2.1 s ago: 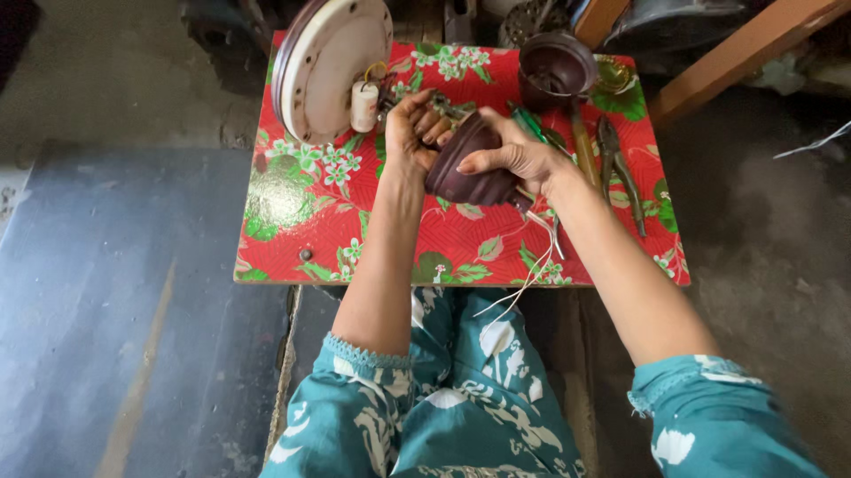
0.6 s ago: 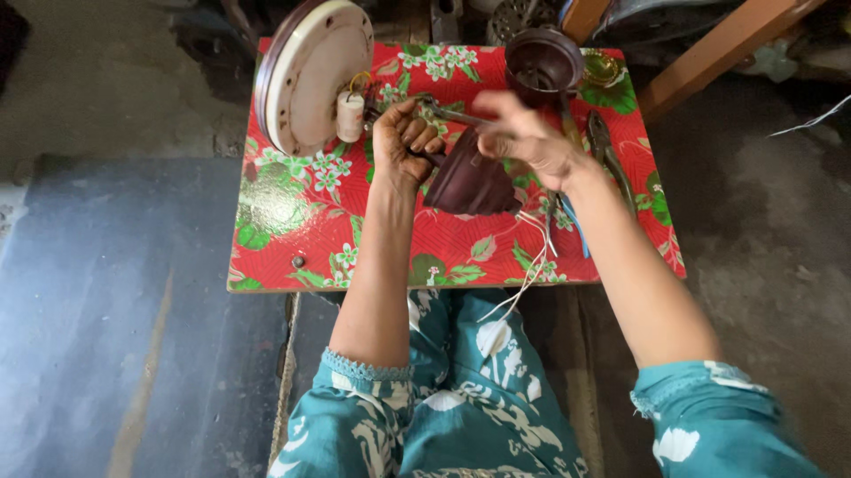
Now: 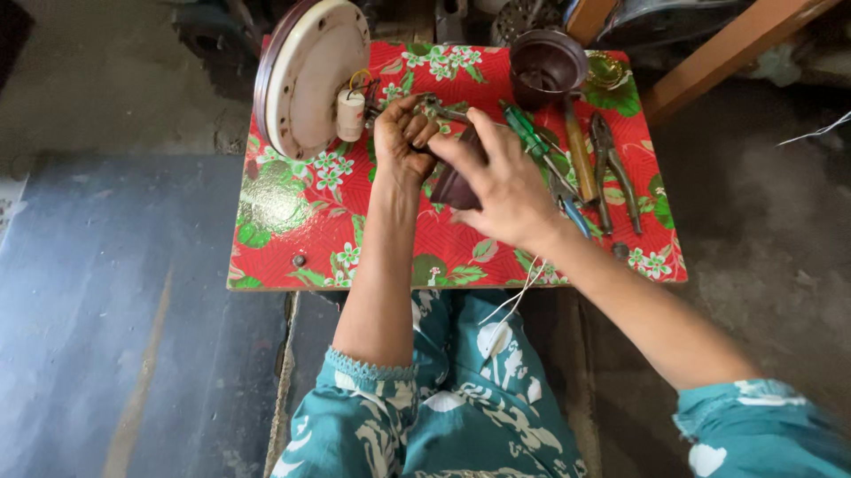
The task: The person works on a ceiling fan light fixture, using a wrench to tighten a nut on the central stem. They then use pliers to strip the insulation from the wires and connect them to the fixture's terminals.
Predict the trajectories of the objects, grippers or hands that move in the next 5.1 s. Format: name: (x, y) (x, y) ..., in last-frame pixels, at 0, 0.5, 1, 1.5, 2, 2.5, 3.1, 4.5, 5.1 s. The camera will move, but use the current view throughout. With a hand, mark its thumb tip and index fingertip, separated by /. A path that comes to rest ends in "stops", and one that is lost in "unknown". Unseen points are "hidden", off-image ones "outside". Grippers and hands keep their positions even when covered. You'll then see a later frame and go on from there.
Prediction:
maroon fan canopy cup: (465, 173) (472, 167) (479, 169) (475, 172) (483, 172) (472, 179) (485, 175) stops
left hand: (409, 89)/(404, 105) (410, 88)/(396, 120) (406, 90)/(391, 124) (412, 90)/(407, 106) (411, 93)/(409, 109) (410, 93)/(406, 109) (410, 96)/(407, 115) (406, 98)/(393, 130) (408, 97)/(407, 113)
right hand: (458, 220)/(446, 145) (452, 201)/(465, 129) (475, 157)/(475, 95) (464, 212)/(466, 124) (495, 152)/(472, 112) (463, 213)/(455, 136) (477, 178)/(461, 132) (494, 153)/(504, 98) (462, 216)/(467, 143)

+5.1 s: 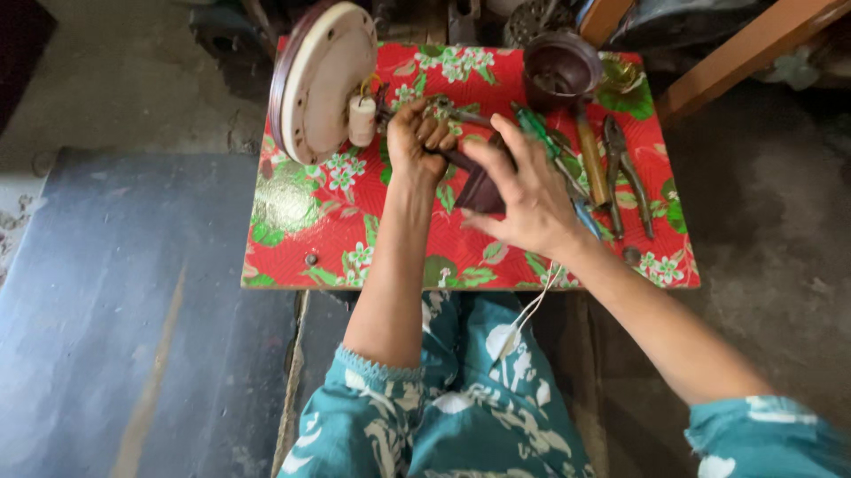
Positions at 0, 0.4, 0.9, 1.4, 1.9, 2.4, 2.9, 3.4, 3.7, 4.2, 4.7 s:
ceiling fan motor with downrod: (326, 81) (326, 84) (322, 89) (321, 90) (318, 87) (324, 90) (322, 91) (339, 97) stops
maroon fan canopy cup: (488, 183) (500, 184) (495, 180) (495, 186) (495, 192) (494, 194) (514, 190) (516, 186) stops
left hand: (417, 101)/(416, 117) (419, 102)/(409, 131) (415, 105)/(409, 128) (414, 108)/(413, 123) (412, 105)/(399, 137) (418, 107)/(413, 126) (415, 108)/(409, 129) (426, 118)/(420, 144) (426, 117)/(421, 143) (458, 168)/(452, 152) (455, 165)/(454, 150)
right hand: (470, 220)/(476, 147) (507, 161)/(481, 150) (471, 220)/(499, 126) (482, 209)/(481, 142) (494, 183)/(506, 117) (477, 238)/(491, 143) (494, 227)/(499, 158) (482, 230)/(537, 136) (496, 232)/(552, 147) (496, 225)/(543, 151) (498, 225)/(543, 155)

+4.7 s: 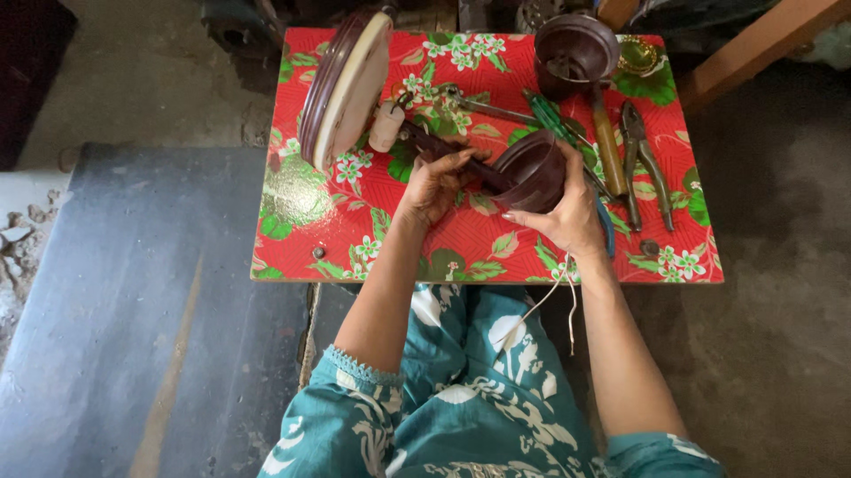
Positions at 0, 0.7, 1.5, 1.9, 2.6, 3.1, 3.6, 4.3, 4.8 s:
maroon fan canopy cup: (531, 173) (532, 172) (531, 173) (531, 173) (534, 176) (553, 176) (560, 180) (559, 109) (492, 113)
left hand: (463, 153)/(463, 138) (460, 152)/(462, 137) (461, 152)/(464, 137) (461, 151)/(464, 137) (472, 173)/(484, 141) (472, 161)/(478, 134) (475, 162)/(480, 136) (472, 170)/(485, 139) (469, 158)/(485, 146)
right hand: (508, 214)/(554, 140) (505, 215)/(551, 143) (504, 217)/(552, 143) (504, 217)/(552, 144) (507, 214)/(557, 141) (531, 220)/(573, 139) (548, 228)/(578, 141) (566, 160)/(592, 59) (520, 137)/(505, 73)

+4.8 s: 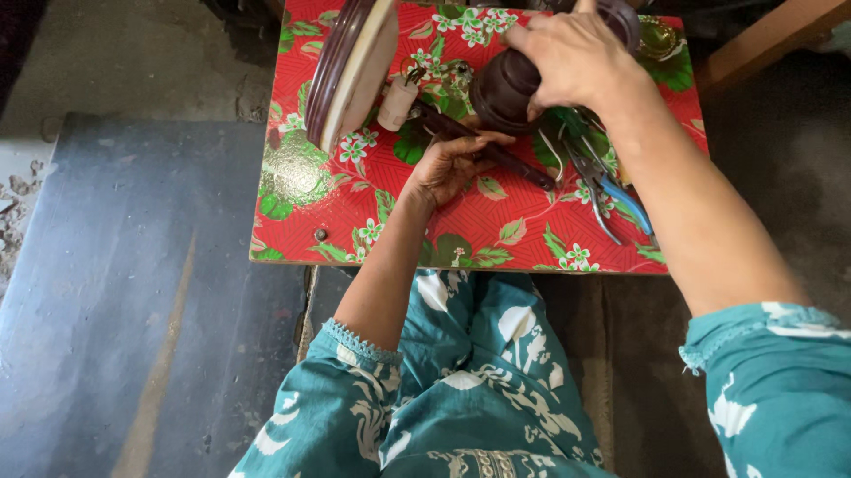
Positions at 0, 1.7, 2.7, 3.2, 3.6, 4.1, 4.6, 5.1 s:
maroon fan canopy cup: (512, 90) (560, 47) (541, 121) (541, 121) (541, 121) (514, 107) (532, 63) (530, 70)
maroon fan canopy cup: (614, 24) hidden (601, 31) (660, 15) (619, 97) (530, 72) (550, 28) (542, 38)
left hand: (480, 139)/(497, 126) (476, 150)/(486, 107) (473, 124)/(481, 91) (470, 123)/(480, 91) (470, 123)/(481, 91) (467, 116)/(482, 91) stops
right hand: (535, 118)/(523, 48) outside (591, 58)/(603, 48) (658, 39)/(662, 36) (601, 131)/(615, 129) (509, 129)/(541, 99) (542, 73)/(553, 51) (539, 85)/(550, 63)

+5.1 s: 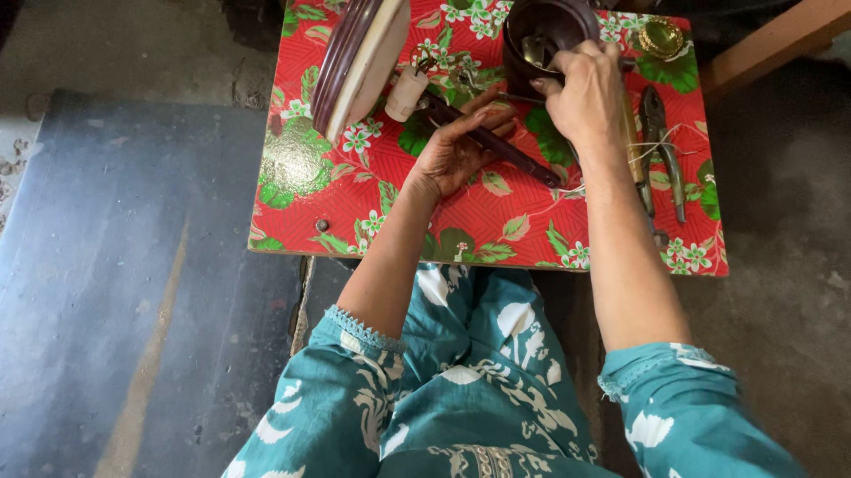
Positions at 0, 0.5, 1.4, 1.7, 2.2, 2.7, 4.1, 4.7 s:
maroon fan canopy cup: (539, 66) (533, 55) (518, 21) (511, 29) (569, 38) (611, 46) (610, 78) (604, 78)
maroon fan canopy cup: (551, 36) (538, 16) outside (511, 3) (593, 12) (637, 20) (632, 49) (626, 50)
left hand: (478, 113)/(496, 87) (473, 118)/(489, 96) (457, 116)/(472, 114) (458, 116)/(474, 108) stops
right hand: (545, 82)/(557, 61) (495, 130)/(505, 130) (518, 47)/outside (513, 46)/outside (591, 51)/(592, 43) (636, 53)/(640, 44) (614, 87)/(617, 76) (584, 88)/(612, 59)

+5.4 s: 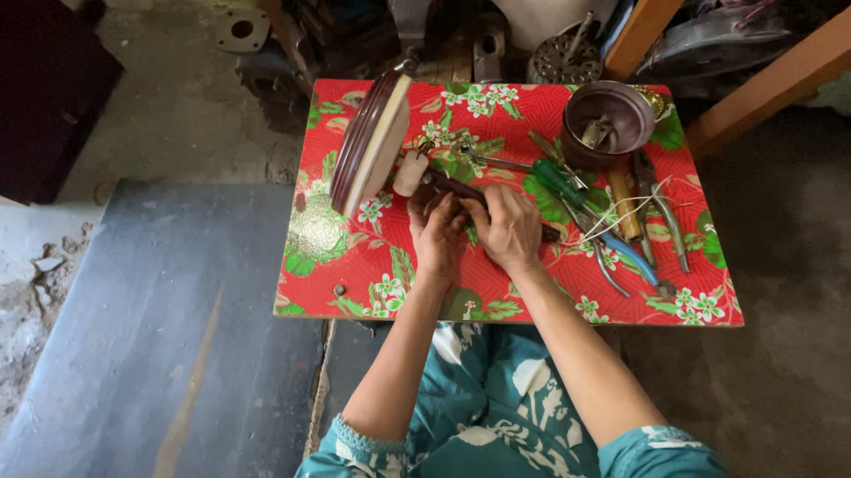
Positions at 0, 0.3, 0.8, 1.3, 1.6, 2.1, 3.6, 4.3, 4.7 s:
ceiling fan motor with downrod: (371, 143) (370, 146) (370, 147) (370, 146) (364, 142) (371, 154) (440, 190) (474, 190) (465, 191)
left hand: (446, 204)/(428, 185) (433, 189)/(417, 175) (444, 191)/(441, 177) (457, 184)/(459, 176) (460, 174)/(468, 165) (475, 174)/(478, 163) (469, 204)/(423, 141) (440, 174)/(423, 158) (480, 170)/(454, 123)
right hand: (466, 200)/(486, 199) (465, 200)/(490, 205) (467, 206)/(492, 205) (467, 206)/(484, 199) (469, 205)/(484, 216) (479, 198)/(492, 211) (461, 138)/(459, 124) (514, 183)/(527, 169) (517, 184)/(521, 169)

